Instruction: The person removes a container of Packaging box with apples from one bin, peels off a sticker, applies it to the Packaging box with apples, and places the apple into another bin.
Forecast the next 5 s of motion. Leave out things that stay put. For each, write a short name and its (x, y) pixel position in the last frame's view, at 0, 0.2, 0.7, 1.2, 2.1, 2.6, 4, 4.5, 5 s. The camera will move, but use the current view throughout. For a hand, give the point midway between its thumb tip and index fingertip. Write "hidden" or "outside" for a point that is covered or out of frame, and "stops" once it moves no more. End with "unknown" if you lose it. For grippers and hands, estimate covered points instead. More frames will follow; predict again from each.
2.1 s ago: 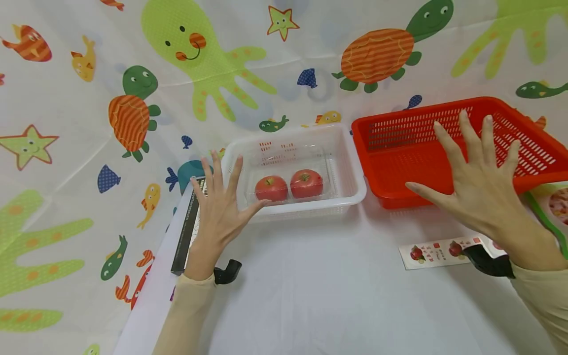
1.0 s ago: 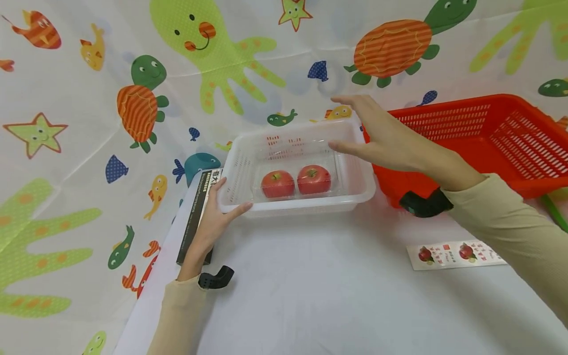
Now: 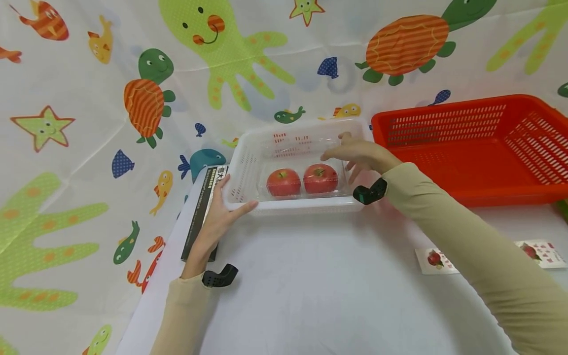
clear plastic box with two apples: (302, 170) (293, 170) (291, 170) (291, 170) (287, 165) (294, 158) (328, 269) (325, 265) (325, 261)
right hand: (327, 147) (320, 148) (315, 156) (313, 157) (304, 140) (318, 127) (371, 243) (368, 240) (362, 237)

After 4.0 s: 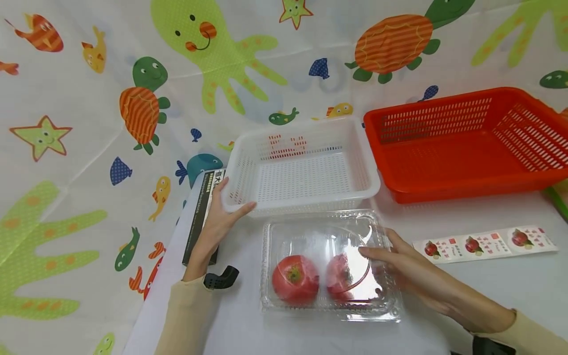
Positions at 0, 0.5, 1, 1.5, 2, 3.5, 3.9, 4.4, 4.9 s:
white backing strip of apple stickers: (484, 244) (484, 244) (484, 244) (484, 244) (484, 244) (478, 245) (478, 247) (478, 247) (454, 228)
apple label sticker: (441, 248) (441, 248) (441, 248) (441, 248) hidden (442, 247) (442, 241) (441, 242) (419, 201)
left hand: (233, 191) (233, 190) (233, 191) (233, 191) (232, 191) (267, 233) stops
right hand: (367, 238) (364, 234) (358, 232) (359, 231) (376, 228) (458, 246) (461, 245) (461, 249) (428, 224)

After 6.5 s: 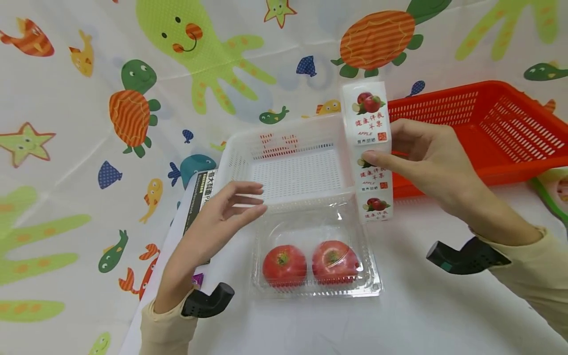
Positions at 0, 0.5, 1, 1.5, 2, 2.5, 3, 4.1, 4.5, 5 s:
white backing strip of apple stickers: (370, 158) (344, 173) (342, 178) (333, 183) (331, 194) (324, 197) (308, 198) (225, 243) (235, 264) (238, 265)
apple label sticker: (369, 117) (334, 137) (340, 148) (331, 149) (332, 158) (325, 176) (330, 167) (332, 183) stops
left hand: (258, 200) (324, 178) (325, 185) (319, 176) (322, 180) (321, 185) (306, 192) (214, 239) (229, 255) (238, 250)
right hand: (364, 148) (332, 166) (339, 164) (353, 145) (330, 182) (328, 183) (339, 178) (347, 183) stops

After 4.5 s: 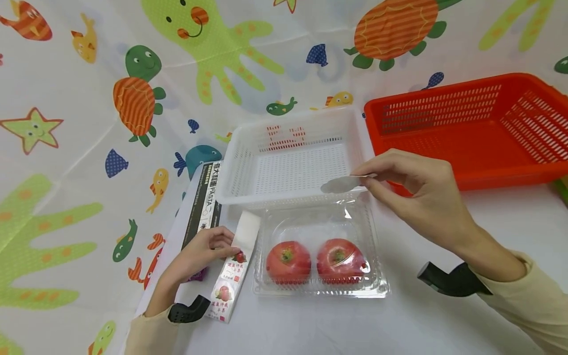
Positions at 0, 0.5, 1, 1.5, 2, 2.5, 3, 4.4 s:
white backing strip of apple stickers: (235, 266) (238, 266) (239, 265) (220, 274) stops
apple label sticker: (343, 183) (341, 184) (342, 188) (339, 189) (322, 188) (313, 194) (315, 192) (309, 242)
left hand: (232, 250) (241, 245) (240, 242) (233, 231) (292, 226) (304, 191) (300, 192) (299, 238)
right hand: (358, 184) (355, 183) (354, 184) (349, 185) (335, 185) (316, 212) (316, 195) (308, 241)

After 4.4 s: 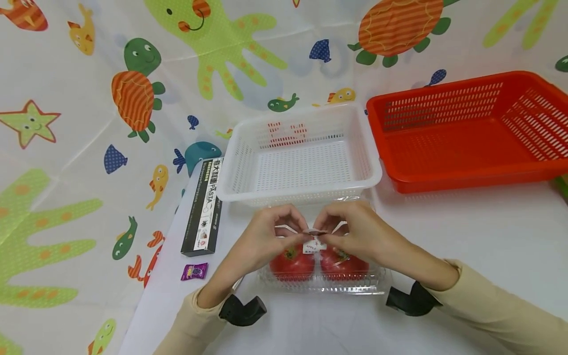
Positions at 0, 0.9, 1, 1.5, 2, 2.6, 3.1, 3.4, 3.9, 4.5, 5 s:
left hand: (304, 235) (304, 237) (303, 238) (304, 234) (306, 229) (302, 222) (297, 215) (289, 215) (302, 242) (298, 263) (285, 243)
right hand: (314, 239) (315, 237) (315, 238) (314, 238) (313, 231) (313, 222) (313, 214) (325, 213) (321, 245) (326, 264) (339, 246)

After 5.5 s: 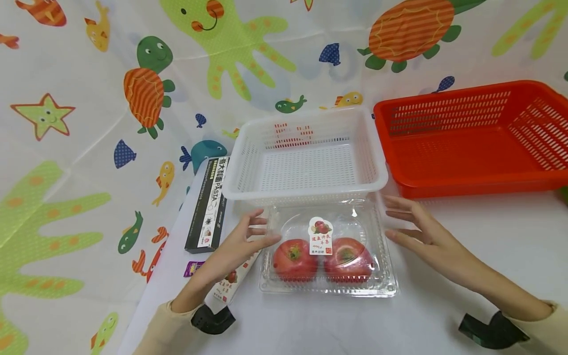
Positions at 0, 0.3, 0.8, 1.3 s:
apple label sticker: (320, 237) (320, 237) (323, 242) (328, 251)
left hand: (265, 224) (272, 229) (274, 232) (277, 240)
right hand: (382, 216) (377, 229) (372, 234) (378, 236)

